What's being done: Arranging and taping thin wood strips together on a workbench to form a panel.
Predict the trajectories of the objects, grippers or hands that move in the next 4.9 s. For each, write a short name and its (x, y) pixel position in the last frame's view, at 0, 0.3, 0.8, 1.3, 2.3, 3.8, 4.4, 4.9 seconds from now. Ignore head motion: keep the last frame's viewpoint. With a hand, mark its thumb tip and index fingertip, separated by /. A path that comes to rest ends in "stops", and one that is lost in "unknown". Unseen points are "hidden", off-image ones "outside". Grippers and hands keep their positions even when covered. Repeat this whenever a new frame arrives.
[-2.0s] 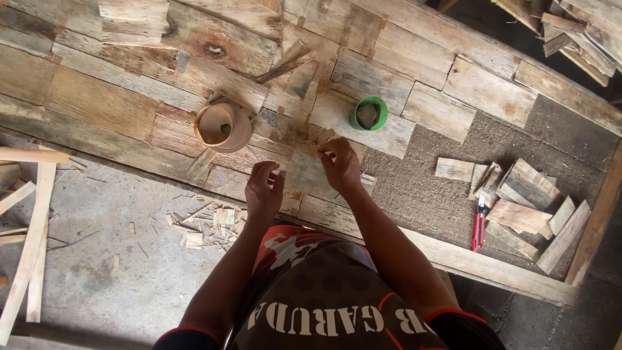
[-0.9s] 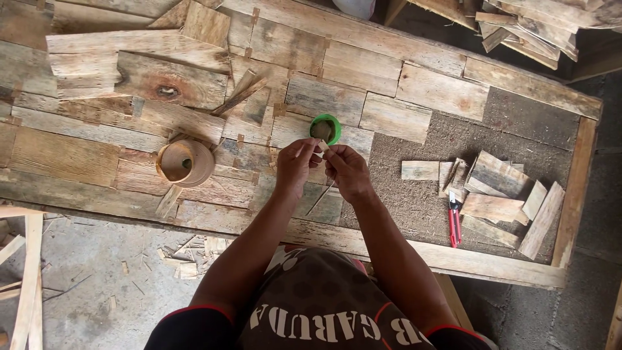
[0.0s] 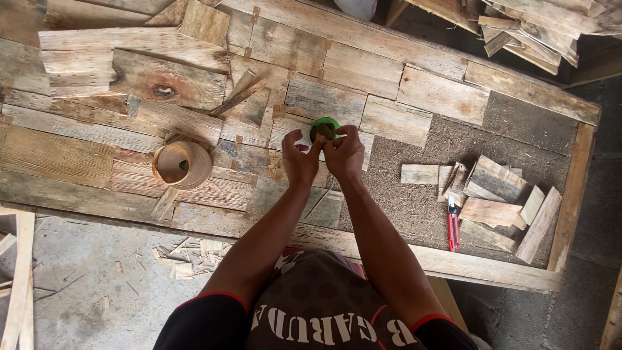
small brown tape piece: (321, 141) (321, 139) (321, 140) (328, 143) (323, 138) (435, 136) (468, 82) (454, 76)
left hand: (323, 139)/(301, 131) (325, 137)/(300, 131) (324, 138)/(301, 130) (324, 137)/(301, 129) (318, 137)/(308, 115) (434, 136)/(433, 133) (448, 115)/(449, 100) (434, 110)/(436, 98)
right hand: (326, 141)/(338, 132) (328, 143)/(342, 133) (328, 144)/(339, 137) (336, 148)/(348, 143) (340, 158)/(329, 136) (439, 139)/(434, 137) (477, 77)/(473, 80) (457, 76)/(455, 76)

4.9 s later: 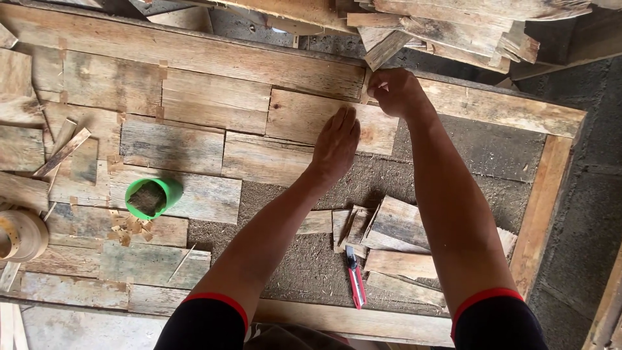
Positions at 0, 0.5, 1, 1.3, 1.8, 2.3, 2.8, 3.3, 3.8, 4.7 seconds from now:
left hand: (350, 134)/(352, 118) (361, 132)/(338, 93) (357, 130)/(338, 93) (357, 132)/(338, 96) (357, 135)/(356, 102) (355, 134)/(357, 104) (355, 131)/(357, 101) (354, 132)/(356, 103) (355, 133)/(351, 99) (356, 134)/(345, 97)
right hand: (369, 92)/(368, 92) (369, 94)/(368, 93) (365, 96)/(365, 95) (362, 100)/(363, 101) (360, 100)/(361, 101) (363, 101)/(361, 98) (359, 100)/(367, 94) (355, 94)/(372, 94) (356, 102)/(371, 97) (358, 91)/(373, 93)

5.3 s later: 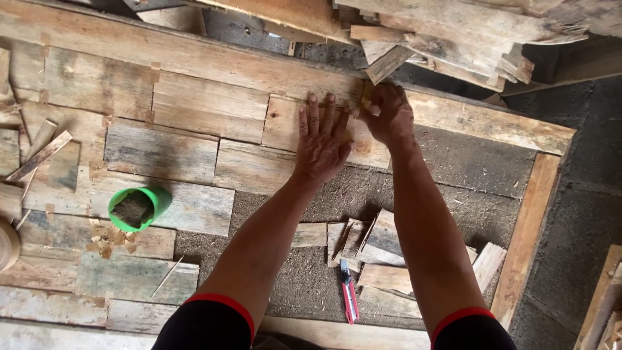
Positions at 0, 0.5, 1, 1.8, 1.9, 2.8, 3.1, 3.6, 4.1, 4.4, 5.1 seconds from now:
small brown tape piece: (363, 103) (380, 110) stops
small brown tape piece: hidden hidden hidden hidden hidden (157, 250) (153, 253) (167, 209) (179, 207) (173, 214) (165, 210)
left hand: (354, 140)/(346, 103) (356, 140)/(338, 101) (346, 144)/(328, 98) (169, 334)/(177, 323) (136, 337)/(155, 322) (127, 269)/(134, 263) (141, 254)/(145, 249) (151, 214)/(151, 207) (171, 200)/(155, 187) (155, 209)/(136, 197) (160, 206)/(133, 193)
right hand: (353, 111)/(372, 99) (382, 113)/(382, 110) (371, 222)/(370, 222) (200, 272)/(190, 258) (184, 266)/(174, 249) (166, 251)/(166, 248) (162, 250)/(162, 244) (175, 208)/(189, 196) (188, 208)/(196, 199) (185, 214)/(198, 208) (197, 224)/(181, 204)

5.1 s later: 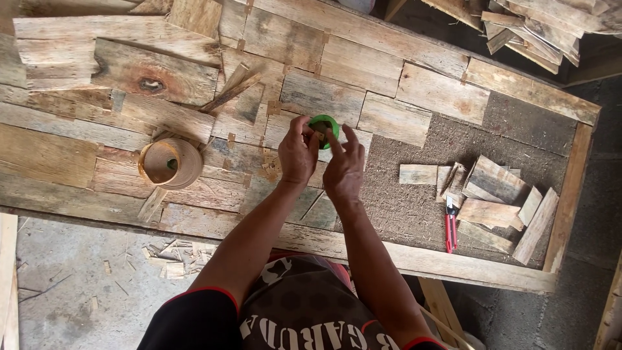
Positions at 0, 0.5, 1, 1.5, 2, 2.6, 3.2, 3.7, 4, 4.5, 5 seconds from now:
small brown tape piece: (320, 136) (319, 133) (386, 145) (439, 125) (435, 72) (431, 71) (415, 62) stops
left hand: (316, 133)/(307, 115) (315, 132)/(307, 119) (388, 142)/(380, 127) (437, 115)/(429, 105) (422, 103)/(426, 87) (433, 97)/(426, 69) (433, 95)/(423, 70) (433, 93)/(426, 67) stops
right hand: (340, 151)/(332, 133) (338, 151)/(336, 135) (392, 148)/(388, 147) (447, 120)/(443, 123) (446, 71)/(444, 74) (442, 71)/(441, 73) (419, 59)/(421, 57) (415, 60)/(416, 59) (413, 61)/(413, 59) (413, 63)/(416, 58) (408, 60)/(423, 55)

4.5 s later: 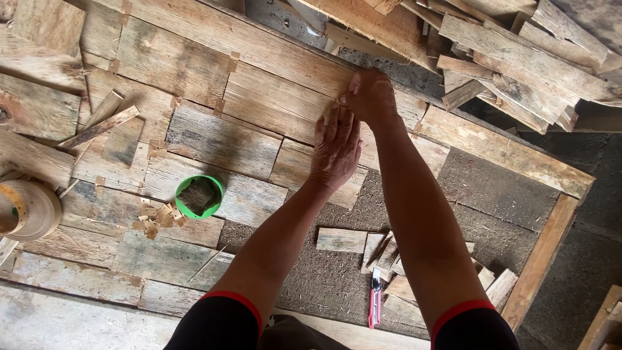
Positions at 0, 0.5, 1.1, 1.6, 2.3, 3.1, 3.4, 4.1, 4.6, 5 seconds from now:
small brown tape piece: (341, 101) (339, 102) (338, 103) (338, 103) (340, 101) (338, 102) (329, 114) stops
left hand: (362, 141)/(354, 110) (361, 141)/(352, 110) (359, 139)/(351, 109) (360, 140)/(352, 111) (358, 138)/(352, 110) (359, 137)/(350, 109) (357, 137)/(350, 110) (334, 220)/(336, 210) (175, 293)/(162, 293) (102, 264)/(106, 267)
right hand: (345, 99)/(350, 93) (337, 96)/(356, 92) (335, 102)/(357, 89) (337, 100)/(358, 84) (344, 91)/(360, 90) (335, 99)/(356, 84) (361, 94)/(373, 93) (338, 259)/(334, 259) (209, 260)/(206, 247) (164, 230)/(164, 222)

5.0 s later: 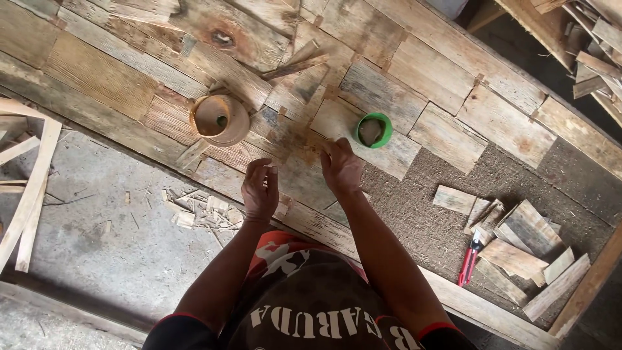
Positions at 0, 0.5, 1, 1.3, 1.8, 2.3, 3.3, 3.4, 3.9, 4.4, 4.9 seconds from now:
small brown tape piece: hidden (311, 136) (334, 146) (356, 146) (372, 143) (376, 134) (377, 136) (379, 134) (386, 134) (381, 131) (378, 125)
left hand: (273, 167)/(272, 172) (274, 167)/(272, 169) (324, 147)/(328, 144) (350, 145)/(353, 144) (368, 133)/(368, 131) (374, 128)/(373, 121) (377, 129)/(351, 108) (377, 128)/(352, 108) (382, 120)/(368, 104) (378, 124)/(379, 107) (376, 122)/(377, 103)
right hand: (321, 152)/(323, 146) (312, 143)/(312, 142) (346, 145)/(345, 146) (367, 145)/(369, 145) (380, 150)/(379, 149) (383, 135)/(386, 131) (383, 135)/(402, 129) (383, 139)/(401, 133) (395, 136)/(412, 129) (390, 135)/(406, 128) (382, 160)/(382, 125)

